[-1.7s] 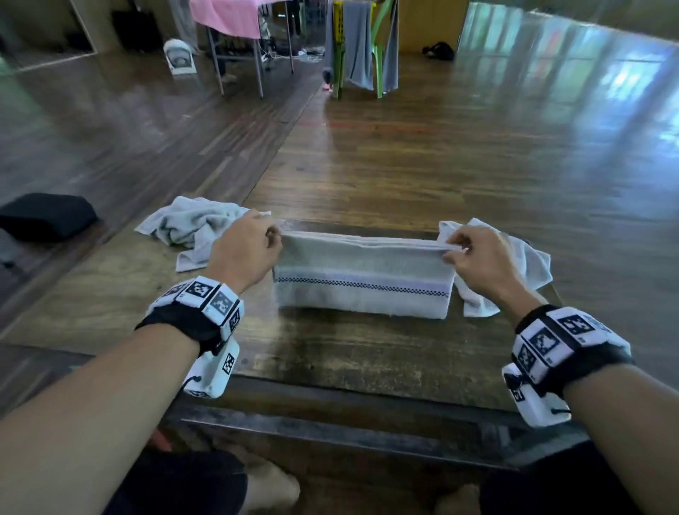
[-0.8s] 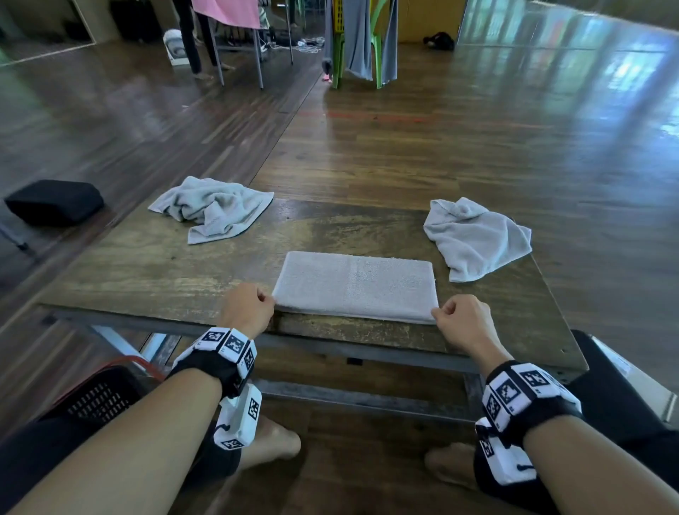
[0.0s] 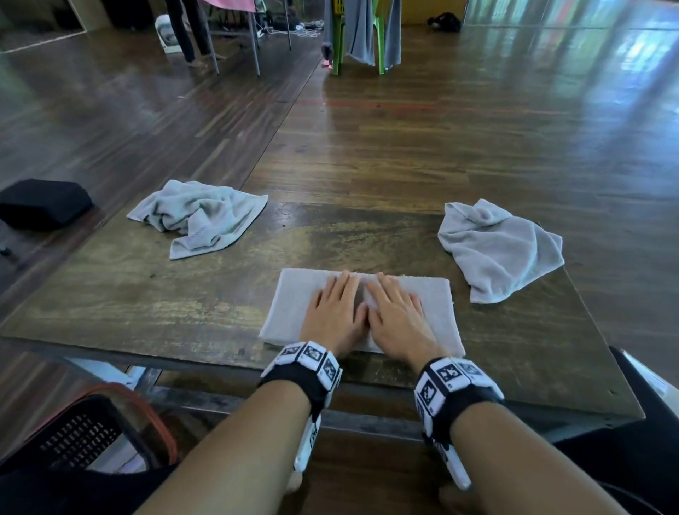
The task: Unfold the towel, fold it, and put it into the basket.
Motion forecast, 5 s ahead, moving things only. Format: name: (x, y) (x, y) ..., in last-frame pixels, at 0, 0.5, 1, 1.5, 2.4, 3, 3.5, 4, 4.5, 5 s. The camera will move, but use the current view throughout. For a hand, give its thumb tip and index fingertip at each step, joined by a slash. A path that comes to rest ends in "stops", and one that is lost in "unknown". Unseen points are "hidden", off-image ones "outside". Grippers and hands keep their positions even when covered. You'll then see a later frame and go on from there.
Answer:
light grey towel with checkered stripe: (362, 308) (363, 309) (362, 311) (360, 311) (355, 307) (357, 327) (350, 343) (355, 344) (358, 323) (344, 326)
left hand: (364, 302)/(357, 276) (363, 304)/(356, 277) (350, 306)/(337, 277) (336, 309)/(320, 277) (331, 318)/(301, 292) (335, 360)/(313, 345) (309, 394)/(311, 362) (310, 395)/(335, 371) (324, 325)/(324, 335) (296, 303)/(299, 317)
right hand: (370, 304)/(369, 280) (370, 305)/(371, 278) (375, 307)/(390, 278) (386, 309)/(412, 279) (396, 332)/(402, 332) (396, 343)/(398, 334) (398, 357)/(393, 316) (402, 368)/(386, 325) (406, 388)/(388, 328) (379, 346)/(385, 361)

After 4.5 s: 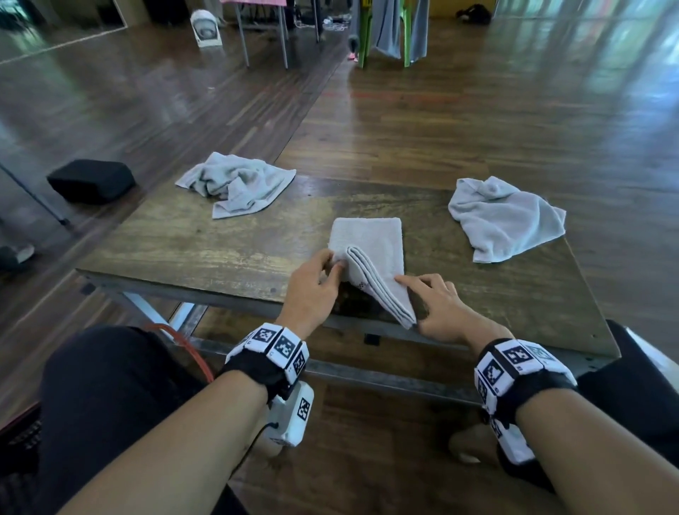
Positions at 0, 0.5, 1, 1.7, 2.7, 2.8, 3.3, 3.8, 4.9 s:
light grey towel with checkered stripe: (371, 265) (360, 264) (356, 281) (357, 277) (357, 275) (357, 271) (362, 271) (362, 274) (373, 263)
left hand: (343, 261)/(343, 269) (321, 242)/(323, 257) (316, 259)/(315, 268) (322, 264)/(315, 271) (356, 267)/(352, 243) (345, 259)/(332, 234) (352, 272)/(335, 248) (355, 276)/(329, 251) (365, 267)/(364, 260)
right hand: (410, 323)/(397, 275) (388, 284)/(393, 298) (386, 280)/(398, 295) (394, 280)/(397, 292) (367, 272)/(377, 249) (375, 275)/(386, 254) (375, 279)/(380, 255) (376, 282)/(384, 257) (402, 258)/(403, 281)

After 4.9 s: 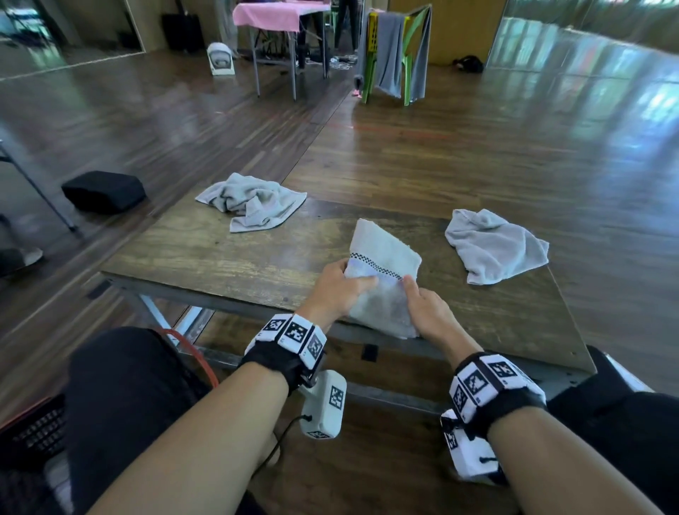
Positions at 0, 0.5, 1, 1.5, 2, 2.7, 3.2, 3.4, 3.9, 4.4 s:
light grey towel with checkered stripe: (382, 276) (349, 259) (232, 291) (135, 348) (71, 423) (82, 449) (83, 456) (77, 450) (54, 432) hidden
left hand: (375, 279)/(374, 274) (343, 260)/(336, 255) (201, 299)/(167, 291) (88, 355)/(90, 349) (44, 439)/(49, 440) (60, 459)/(65, 469) (61, 467)/(63, 477) (57, 445)/(60, 458) (61, 347)/(68, 352) (189, 271)/(190, 283)
right hand: (407, 273)/(405, 295) (381, 249)/(383, 264) (279, 259)/(272, 268) (182, 321)/(188, 306) (98, 396)/(109, 389) (88, 439)/(95, 438) (99, 442)/(112, 440) (95, 429)/(108, 429) (85, 331)/(95, 341) (216, 255)/(223, 259)

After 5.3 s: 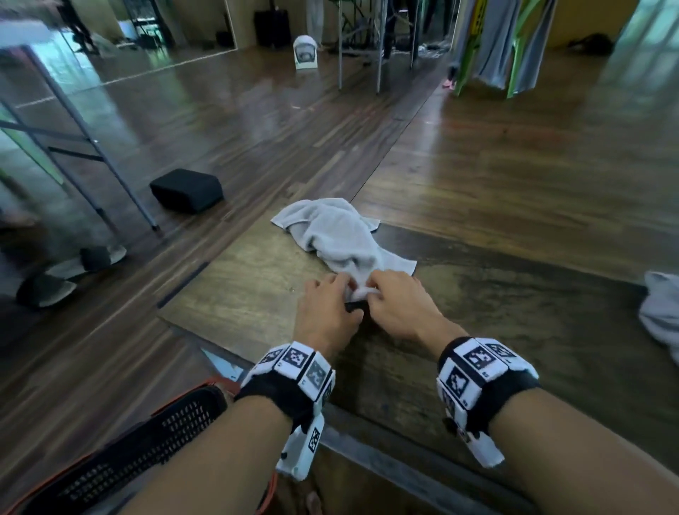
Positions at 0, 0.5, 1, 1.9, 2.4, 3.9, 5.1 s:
light grey towel with checkered stripe: (342, 242) (410, 329) (438, 327) (447, 379) (425, 362) (533, 394) (557, 187)
left hand: (360, 313)/(356, 295) (410, 330)/(439, 316) (397, 307)/(427, 294) (422, 389)/(406, 414) (425, 390)/(415, 409) (503, 387)/(478, 406) (504, 112)/(482, 132)
right hand: (372, 294)/(367, 294) (472, 389)/(478, 382) (629, 375)/(616, 388) (597, 390)/(591, 413) (470, 400)/(466, 414) (655, 409)/(641, 424) outside

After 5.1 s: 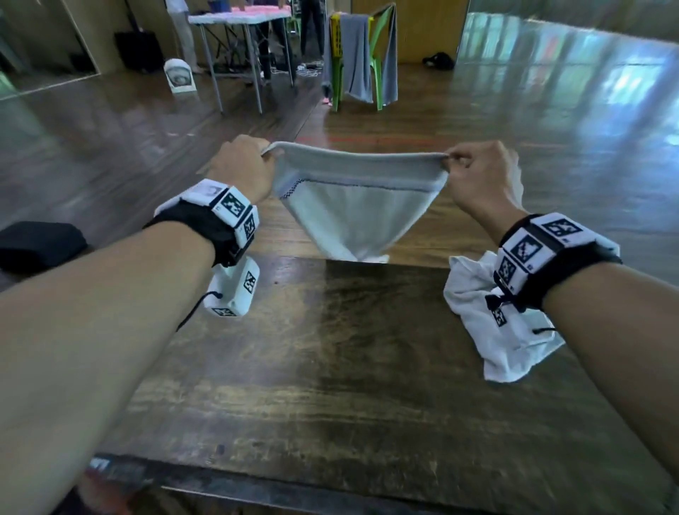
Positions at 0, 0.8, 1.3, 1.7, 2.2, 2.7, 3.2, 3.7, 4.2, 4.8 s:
light grey towel with checkered stripe: (359, 202) (356, 230) (340, 309) (340, 342) (347, 367) (345, 401) (344, 424) (346, 422) (350, 437) (356, 376)
left hand: (278, 149)/(271, 166) (270, 186)/(272, 197) (230, 315)/(232, 314) (217, 348)/(223, 353) (200, 327)/(208, 335) (219, 382)/(223, 392) (220, 373)/(221, 394) (246, 416)/(252, 429) (236, 387)/(245, 398) (284, 285)/(283, 291)
right hand: (448, 155)/(438, 151) (449, 195)/(441, 200) (456, 329)/(453, 335) (477, 357)/(467, 352) (497, 357)/(483, 362) (481, 414)/(474, 425) (459, 402)/(453, 411) (445, 465)/(440, 487) (464, 405)/(456, 419) (434, 291)/(430, 295)

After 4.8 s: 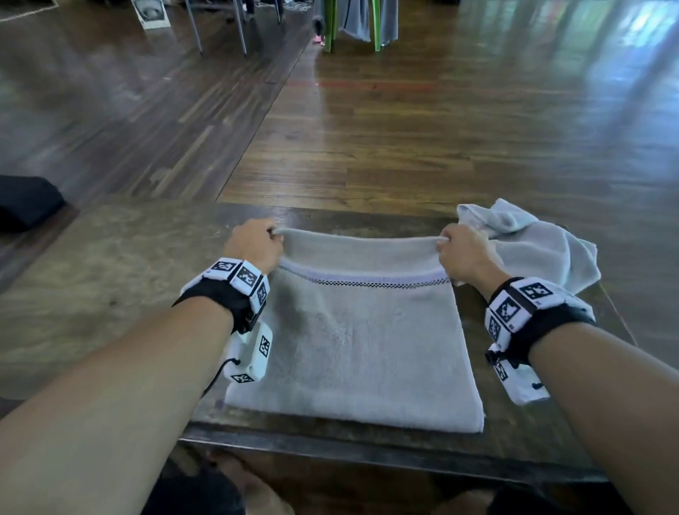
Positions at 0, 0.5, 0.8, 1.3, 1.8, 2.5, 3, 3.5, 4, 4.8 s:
light grey towel with checkered stripe: (359, 329) (359, 335) (359, 335) (357, 382) (357, 395) (357, 391) (358, 391) (358, 397) (358, 393) (356, 387)
left hand: (279, 236)/(278, 243) (309, 254)/(299, 262) (292, 271)/(287, 269) (259, 359)/(260, 357) (244, 394)/(246, 394) (245, 413)/(241, 414) (245, 417)/(240, 412) (241, 405)/(230, 405) (239, 406)/(227, 412) (292, 445)/(279, 421)
right hand: (442, 240)/(437, 245) (419, 258)/(429, 268) (435, 262)/(443, 281) (466, 369)/(466, 362) (479, 390)/(486, 398) (476, 404)/(482, 419) (476, 401)/(481, 415) (478, 397)/(464, 391) (482, 394)/(460, 373) (409, 420)/(420, 403)

